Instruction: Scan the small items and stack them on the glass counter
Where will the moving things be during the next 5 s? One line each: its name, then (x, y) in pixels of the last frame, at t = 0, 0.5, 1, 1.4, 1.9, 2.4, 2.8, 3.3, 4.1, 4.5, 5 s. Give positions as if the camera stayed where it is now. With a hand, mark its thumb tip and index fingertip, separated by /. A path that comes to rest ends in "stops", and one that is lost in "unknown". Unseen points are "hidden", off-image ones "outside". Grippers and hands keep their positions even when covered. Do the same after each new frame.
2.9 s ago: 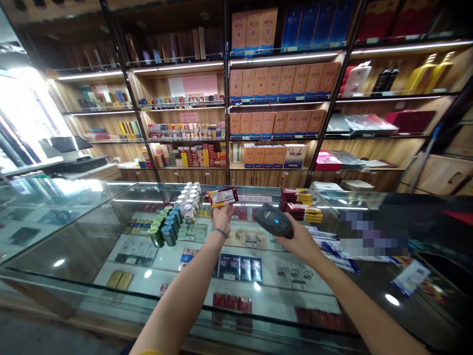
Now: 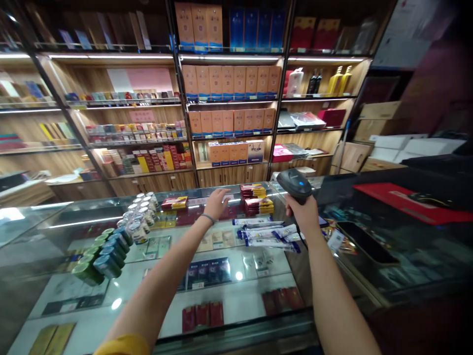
black handheld barcode scanner: (295, 184) (297, 184) (288, 186) (251, 200) (227, 224) (231, 220) (236, 213) (245, 205) (258, 200) (262, 196) (284, 186)
red and yellow packet: (259, 202) (264, 202) (245, 191) (188, 202) (175, 206) (176, 206) (178, 202) (180, 184) (178, 199) stops
left hand: (228, 198)/(231, 191) (256, 209)/(260, 205) (237, 195)/(239, 194) (197, 206)/(193, 206) (190, 208)/(186, 207) (189, 208)/(184, 207) (182, 207)/(180, 209) (174, 191)/(177, 190) (170, 203)/(174, 202) (171, 207)/(175, 200) (228, 206)/(233, 199)
right hand: (284, 194)/(289, 197) (288, 193)/(293, 196) (278, 195)/(282, 195) (247, 213)/(249, 203) (231, 237)/(229, 222) (232, 234)/(231, 219) (236, 227)/(235, 212) (242, 216)/(244, 207) (250, 211)/(255, 204) (254, 207)/(258, 208) (273, 195)/(278, 201)

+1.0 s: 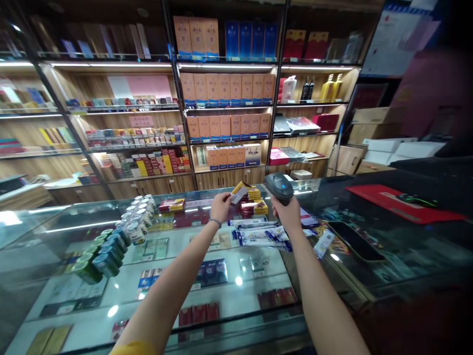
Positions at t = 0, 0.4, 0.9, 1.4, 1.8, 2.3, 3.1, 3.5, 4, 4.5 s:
black handheld barcode scanner: (279, 187) (244, 202) (222, 224) (226, 221) (230, 214) (239, 206) (251, 201) (255, 197) (275, 188) (278, 187)
red and yellow packet: (239, 192) (184, 203) (172, 208) (173, 208) (175, 203) (177, 186) (175, 201) stops
left hand: (233, 197)/(234, 197) (193, 208)/(190, 208) (187, 210)/(183, 209) (186, 210)/(182, 209) (179, 209)/(177, 211) (172, 193)/(175, 192) (168, 206)/(171, 205) (169, 209)/(173, 203) (223, 208)/(229, 201) (252, 211)/(257, 208)
right hand: (270, 197)/(274, 197) (240, 214)/(243, 204) (226, 237)/(224, 223) (227, 235)/(225, 220) (231, 227)/(230, 213) (236, 217)/(238, 208) (244, 212)/(248, 206) (247, 208)/(252, 209) (265, 196)/(270, 203) (269, 195)/(274, 199)

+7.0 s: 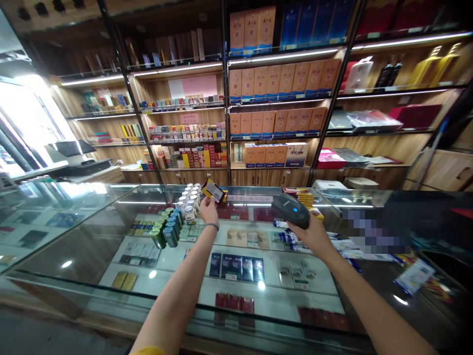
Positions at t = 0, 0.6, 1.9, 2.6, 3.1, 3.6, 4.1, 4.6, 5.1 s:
black handheld barcode scanner: (291, 210) (298, 207) (350, 194) (346, 194) (310, 200) (273, 222) (272, 226) (282, 217) (288, 212)
red and yellow packet: (214, 191) (218, 201) (219, 204) (219, 204) hidden hidden hidden hidden hidden
red and yellow packet: hidden hidden (307, 190) (309, 193) (239, 193) (219, 196) (219, 196) (214, 195) (219, 207)
left hand: (214, 197)/(213, 195) (214, 206)/(217, 205) (287, 213)/(293, 209) (301, 209)/(303, 209) (238, 198)/(234, 200) (224, 201)/(219, 202) (224, 202)/(220, 200) (215, 200)/(213, 200) (211, 210)/(216, 209)
right hand: (287, 222)/(289, 208) (292, 217)/(295, 212) (339, 204)/(344, 205) (337, 204)/(340, 200) (302, 211)/(305, 209) (274, 235)/(274, 221) (275, 240)/(271, 221) (279, 229)/(279, 215) (282, 224)/(284, 212)

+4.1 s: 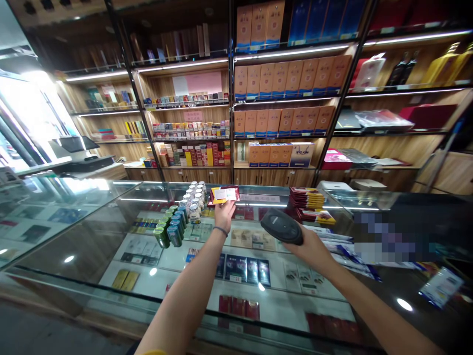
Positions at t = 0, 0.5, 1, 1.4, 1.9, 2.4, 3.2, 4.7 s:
black handheld barcode scanner: (282, 227) (293, 218) (300, 213) (302, 212) (323, 203) (374, 194) (384, 195) (282, 223)
red and yellow packet: (225, 194) (220, 193) (224, 206) (224, 205) (225, 203) (225, 203) (225, 203) hidden
red and yellow packet: hidden hidden hidden hidden hidden (324, 215) (326, 215) (219, 196)
left hand: (229, 201)/(225, 198) (220, 199)/(218, 199) (216, 209)/(220, 208) (220, 210)/(224, 207) (225, 209)/(224, 201) (287, 223)/(290, 216) (313, 216)/(312, 217) (224, 201)/(220, 200)
right hand: (285, 242)/(280, 222) (290, 231)/(290, 216) (294, 226)/(295, 212) (295, 225)/(296, 215) (312, 213)/(317, 220) (357, 203)/(364, 212) (367, 203)/(370, 209) (287, 236)/(283, 218)

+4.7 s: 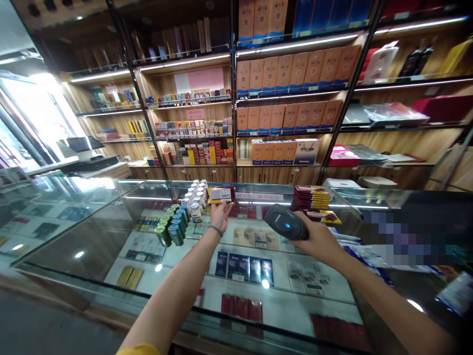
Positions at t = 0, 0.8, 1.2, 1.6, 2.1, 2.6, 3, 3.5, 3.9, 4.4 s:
black handheld barcode scanner: (286, 223) (288, 225) (295, 216) (306, 206) (307, 205) (350, 191) (383, 187) (370, 189) (360, 188) (311, 202)
red and yellow packet: hidden hidden hidden hidden hidden hidden (320, 189) (321, 193) (297, 187) (241, 197)
left hand: (226, 200)/(222, 198) (226, 199)/(223, 198) (219, 195)/(218, 193) (220, 204)/(225, 200) (219, 207)/(225, 201) (250, 210)/(258, 203) (303, 199)/(312, 192) (309, 197)/(313, 195) (290, 190)/(293, 187) (242, 200)/(237, 199)
right hand: (291, 236)/(287, 217) (293, 239)/(286, 220) (297, 231)/(292, 214) (305, 221)/(304, 202) (306, 219)/(306, 202) (343, 204)/(346, 192) (374, 199)/(375, 197) (365, 202)/(368, 195) (354, 202)/(360, 193) (312, 214)/(317, 200)

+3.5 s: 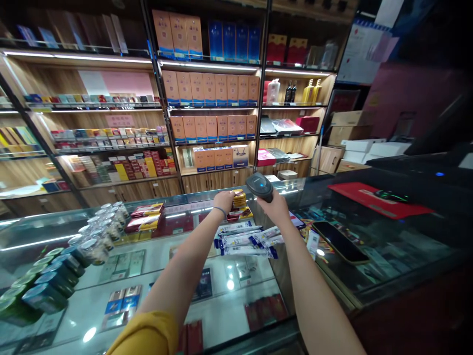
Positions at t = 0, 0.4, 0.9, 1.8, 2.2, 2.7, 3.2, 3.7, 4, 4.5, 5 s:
black handheld barcode scanner: (259, 186) (253, 187) (222, 206) (199, 237) (205, 225) (216, 209) (226, 202) (238, 191) (256, 184) stops
red and yellow packet: (237, 194) (215, 193) (159, 215) (152, 215) (145, 211) (147, 214) (148, 218) (142, 219) stops
red and yellow packet: hidden hidden hidden hidden hidden hidden hidden hidden (232, 193) (237, 194) (226, 183)
left hand: (230, 199)/(234, 197) (211, 197)/(213, 193) (161, 219)/(158, 218) (154, 220)/(153, 218) (143, 216)/(143, 215) (146, 222)/(151, 216) (144, 228)/(153, 220) (163, 225)/(172, 215) (214, 208)/(221, 200) (235, 202)/(238, 196) (221, 193)/(224, 190)
right hand: (257, 198)/(260, 192) (251, 199)/(255, 190) (222, 217)/(226, 203) (205, 248)/(201, 234) (208, 238)/(206, 222) (215, 223)/(217, 207) (222, 215)/(228, 196) (234, 203)/(238, 194) (251, 194)/(256, 189) stops

